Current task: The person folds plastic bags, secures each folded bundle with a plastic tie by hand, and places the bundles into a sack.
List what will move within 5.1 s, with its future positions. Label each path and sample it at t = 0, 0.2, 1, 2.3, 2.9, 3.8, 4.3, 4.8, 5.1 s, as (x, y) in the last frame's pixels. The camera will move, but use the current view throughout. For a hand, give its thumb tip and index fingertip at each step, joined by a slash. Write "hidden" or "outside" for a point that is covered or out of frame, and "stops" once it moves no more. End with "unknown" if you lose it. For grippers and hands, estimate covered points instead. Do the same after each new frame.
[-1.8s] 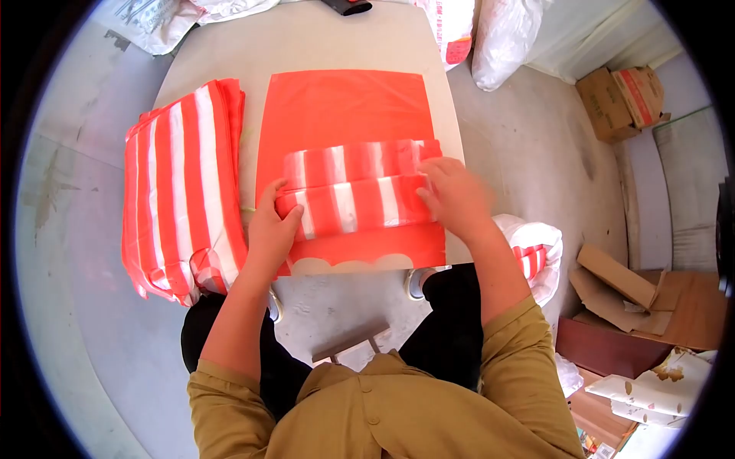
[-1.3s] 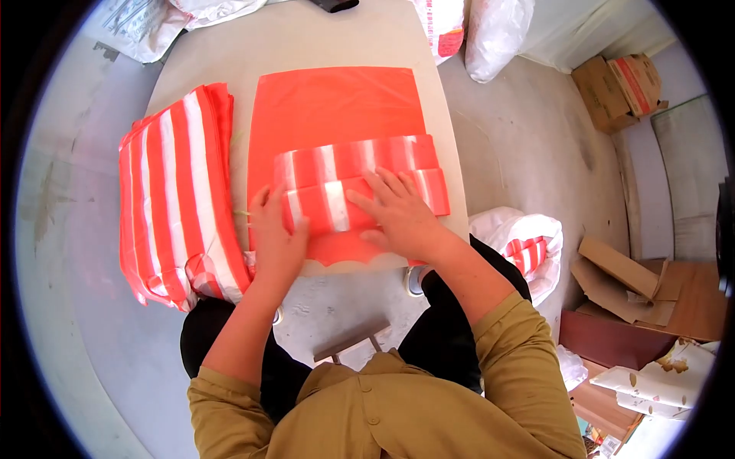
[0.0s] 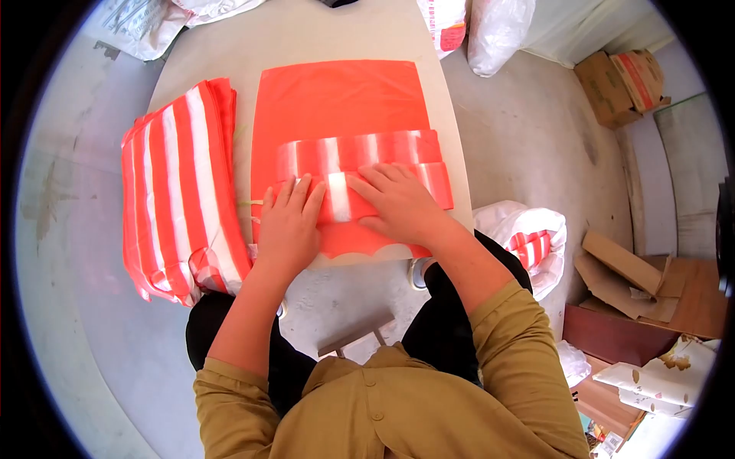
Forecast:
red and white striped plastic bag bundle: (361, 178) (361, 177) (361, 180) (370, 177) (356, 168) (369, 172) (369, 172) (370, 174) (383, 213)
yellow-green plastic tie: (248, 203) (248, 203) (248, 203) (248, 203) (279, 204) (329, 207) (380, 179) (392, 168) (396, 180)
left hand: (304, 221)/(317, 184) (308, 220)/(322, 185) (307, 206)/(296, 170) (324, 192)/(334, 167) (284, 194)/(290, 161) (324, 209)/(322, 203) (347, 198)/(344, 191) (349, 189)/(360, 166) (335, 200)/(344, 196)
right hand: (367, 221)/(351, 178) (366, 219)/(352, 178) (406, 176)/(405, 142) (376, 187)/(359, 165) (409, 174)/(391, 154) (351, 201)/(342, 193) (383, 186)/(375, 169) (408, 165)/(403, 159) (424, 176)/(420, 172)

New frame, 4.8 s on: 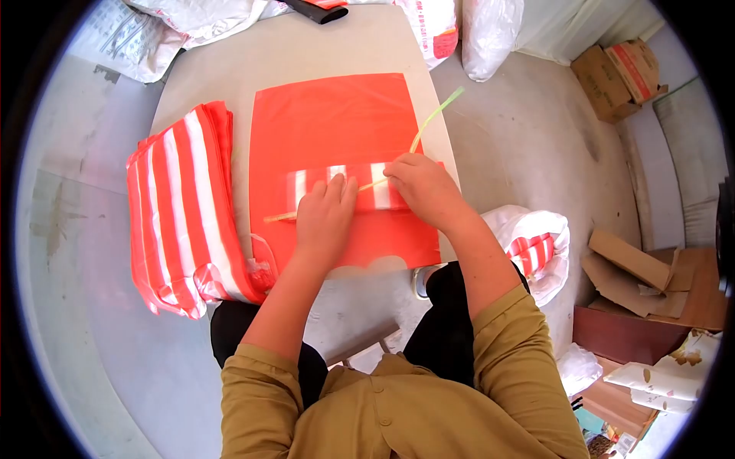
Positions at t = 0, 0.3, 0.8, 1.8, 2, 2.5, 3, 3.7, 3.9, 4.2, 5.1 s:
red and white striped plastic bag bundle: (362, 188) (375, 226) (343, 210) (339, 186) (339, 186) (333, 216) (337, 224) (335, 226) (336, 217) (336, 214) (338, 226)
yellow-green plastic tie: (373, 184) (379, 195) (376, 192) (317, 204) (320, 208) (320, 206) (327, 211) (335, 217) (330, 204) stops
left hand: (341, 204)/(350, 181) (327, 216)/(334, 211) (330, 223)/(317, 210) (333, 221)/(331, 195) (326, 218)/(325, 192) (317, 199)/(315, 208) (331, 215)/(328, 212) (326, 211)/(324, 212) (321, 205)/(319, 208) (313, 207)/(300, 211) (318, 208)/(312, 217)
right hand: (396, 178)/(391, 172) (414, 188)/(410, 183) (391, 193)/(399, 198) (324, 218)/(318, 215) (328, 209)/(321, 208) (335, 212)/(322, 191) (342, 209)/(338, 205) (338, 220)/(340, 214) (344, 207)/(349, 207) (361, 205)/(370, 209) (328, 209)/(332, 213)

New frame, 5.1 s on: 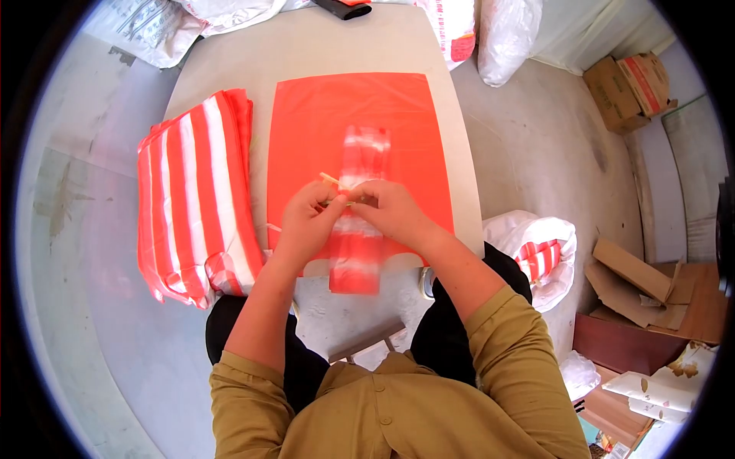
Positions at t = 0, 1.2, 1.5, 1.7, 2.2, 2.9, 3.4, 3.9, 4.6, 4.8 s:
red and white striped plastic bag bundle: (358, 220) (362, 227) (362, 227) (361, 226) (363, 226) (364, 217) (363, 213) (325, 195) (526, 190) (643, 253)
yellow-green plastic tie: (353, 201) (355, 188) (354, 193) (355, 200) (359, 204) (357, 208) (355, 206) (328, 195) (449, 172) (602, 220)
left hand: (341, 201)/(334, 209) (354, 201)/(353, 200) (355, 207)/(351, 203) (353, 206)/(350, 204) (352, 200)/(352, 204) (337, 197)/(334, 197) (345, 205)/(339, 194) (316, 195)/(323, 185) (327, 212)/(339, 181) (333, 216)/(335, 194)
right hand: (351, 203)/(353, 207) (361, 203)/(354, 195) (363, 200)/(359, 198) (363, 201)/(361, 198) (363, 210)/(356, 206) (377, 219)/(376, 219) (385, 201)/(381, 186) (347, 202)/(341, 189) (467, 190)/(466, 151) (604, 230)/(604, 208)

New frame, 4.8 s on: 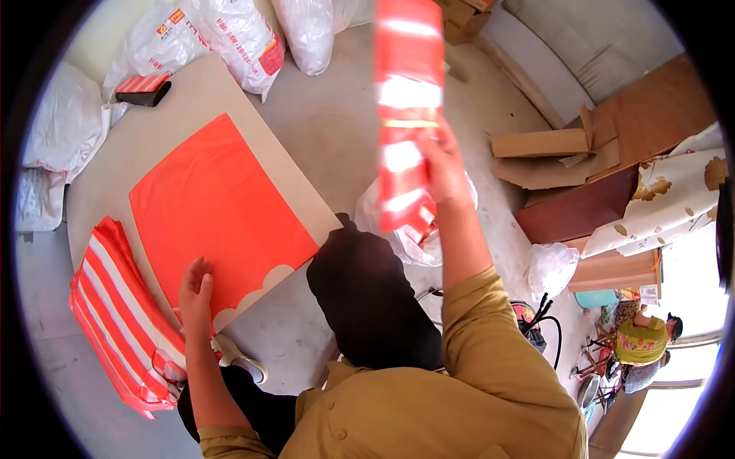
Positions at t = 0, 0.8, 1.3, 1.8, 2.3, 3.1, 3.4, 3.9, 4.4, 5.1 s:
red and white striped plastic bag bundle: (409, 120) (419, 203) (419, 194) stops
yellow-green plastic tie: (410, 124) (421, 208) hidden hidden hidden hidden hidden hidden hidden hidden
red and white striped plastic bag bundle: (124, 318) (124, 318) (124, 318) (125, 324) (139, 323) (139, 321) (133, 320) (166, 298) (230, 217) (220, 222)
left hand: (206, 275)/(201, 257) (203, 275)/(206, 271) (213, 273)/(210, 269) (164, 322)/(154, 313) (160, 378)/(138, 369) (145, 366)/(140, 361) (137, 363)/(134, 359) (188, 351)/(183, 345) (226, 293)/(220, 278) (204, 289)/(209, 287)
right hand: (415, 131)/(409, 112) (405, 223)/(430, 204) (403, 218)/(407, 199) (398, 149)/(402, 136) (256, 151)/(250, 130) (206, 286)/(194, 275) (202, 297)/(196, 291) (172, 256)/(174, 267) (250, 185)/(247, 168) (230, 196)/(228, 177)

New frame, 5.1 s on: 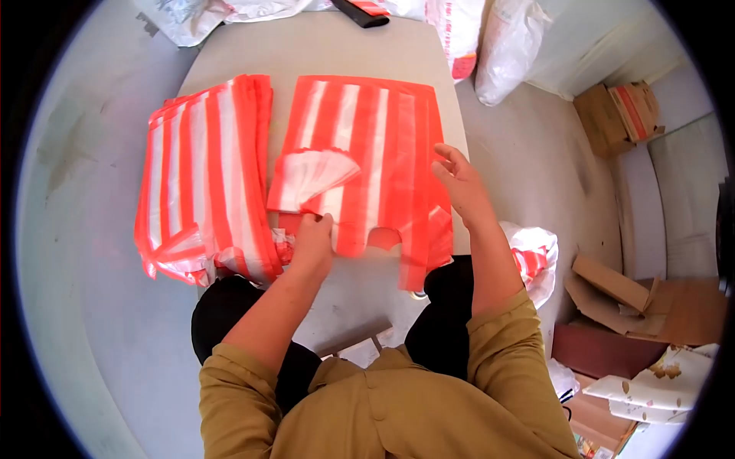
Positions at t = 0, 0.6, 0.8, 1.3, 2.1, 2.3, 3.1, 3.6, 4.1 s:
red and white striped plastic bag bundle: (365, 166) (374, 168) (377, 161) (380, 156) (380, 168) (376, 166) (375, 163) (372, 160) (366, 159)
left hand: (328, 211)/(331, 213) (349, 197)/(354, 189) (351, 185)/(356, 174) (352, 178)/(361, 166) (358, 234)/(359, 234) (303, 190)/(294, 167) (354, 210)/(370, 181) (335, 201)/(347, 177) (327, 219)/(338, 201)
right hand: (434, 162)/(433, 146) (429, 182)/(432, 166) (430, 174)/(429, 165) (433, 178)/(437, 167) (447, 256)/(438, 248) (451, 236)/(442, 221) (413, 208)/(403, 208) (383, 202)/(369, 190) (376, 218)/(371, 207)

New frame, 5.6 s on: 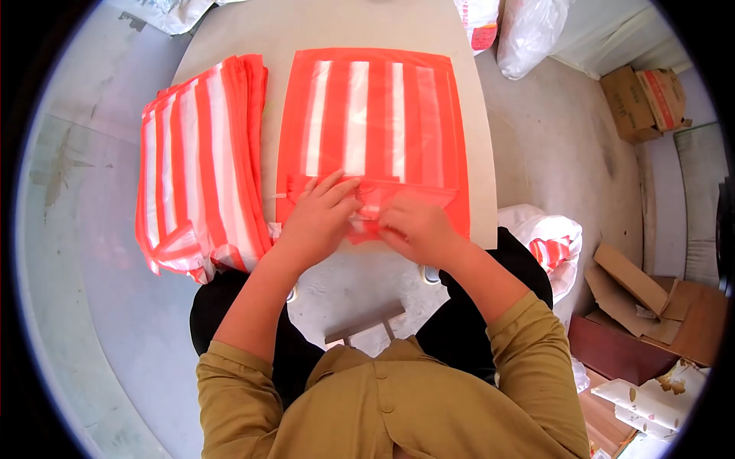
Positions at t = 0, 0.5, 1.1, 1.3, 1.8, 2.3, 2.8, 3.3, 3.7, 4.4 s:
left hand: (339, 219)/(355, 205) (355, 218)/(366, 198) (348, 203)/(368, 179) (352, 201)/(366, 181) (328, 222)/(328, 205) (328, 189)/(317, 198) (316, 198)/(303, 194) (315, 196)/(307, 196) (314, 194)/(308, 194) (333, 197)/(332, 169)
right hand: (387, 231)/(388, 225) (388, 191)/(390, 184) (398, 204)/(380, 187) (403, 204)/(383, 189) (422, 210)/(404, 200) (436, 179)/(434, 169) (440, 180)/(445, 175) (441, 173)/(448, 179) (439, 167)/(439, 164) (421, 171)/(414, 152)

